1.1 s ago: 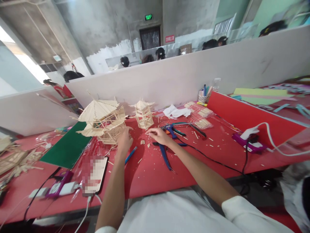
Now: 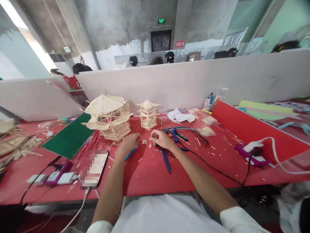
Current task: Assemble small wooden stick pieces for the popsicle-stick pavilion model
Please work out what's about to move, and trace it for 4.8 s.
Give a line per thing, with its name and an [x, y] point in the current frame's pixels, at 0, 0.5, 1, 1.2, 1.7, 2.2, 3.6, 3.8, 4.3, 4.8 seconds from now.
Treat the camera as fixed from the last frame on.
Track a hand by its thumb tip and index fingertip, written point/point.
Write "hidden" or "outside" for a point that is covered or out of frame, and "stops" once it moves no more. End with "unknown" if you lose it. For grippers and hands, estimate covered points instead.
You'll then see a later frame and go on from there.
left hand: [139, 140]/[140, 140] [150, 148]/[151, 142] [148, 146]/[150, 143] [147, 142]/[151, 137] [150, 135]/[149, 131] [151, 135]/[150, 133] [151, 136]/[153, 134] [151, 135]/[153, 134] [153, 135]/[152, 135] [152, 136]/[152, 138]
right hand: [150, 139]/[152, 138] [150, 138]/[150, 137] [150, 137]/[152, 137] [151, 134]/[155, 133] [150, 138]/[151, 135] [152, 134]/[153, 132] [153, 133]/[154, 129] [153, 133]/[154, 129] [153, 133]/[154, 130] [152, 134]/[152, 132]

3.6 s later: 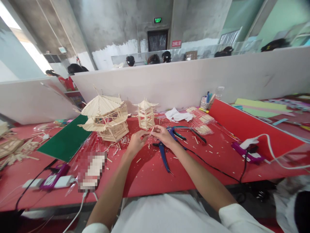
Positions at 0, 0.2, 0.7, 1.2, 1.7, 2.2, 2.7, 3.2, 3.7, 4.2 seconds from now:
blue-handled cutting pliers: [163, 155] [163, 155] [163, 155] [163, 155] [163, 155] [163, 155] [163, 155] [163, 154] [157, 138] [151, 138]
thin wooden stick: [151, 132] [151, 132] [150, 132] [150, 133] [150, 134] [149, 134] [148, 133] [141, 131] stops
short wooden stick piece: [148, 135] [148, 135] [148, 135] [148, 135] [147, 136] [147, 137] [146, 135] [140, 133] [140, 132] hidden
left hand: [149, 136]/[151, 134] [149, 135]/[151, 134] [151, 135]/[150, 135] [151, 136]/[150, 138] [151, 137]/[151, 138] [150, 137]/[150, 139] [147, 137]/[147, 139] [142, 134]/[142, 136] [142, 134]/[142, 135] [143, 135]/[141, 138]
right hand: [151, 133]/[152, 129] [151, 133]/[152, 129] [151, 133]/[152, 130] [150, 135]/[150, 132] [149, 135]/[149, 133] [149, 136]/[148, 133] [152, 133]/[151, 130] [157, 157]/[163, 145] [156, 139]/[157, 137] [150, 139]/[151, 143]

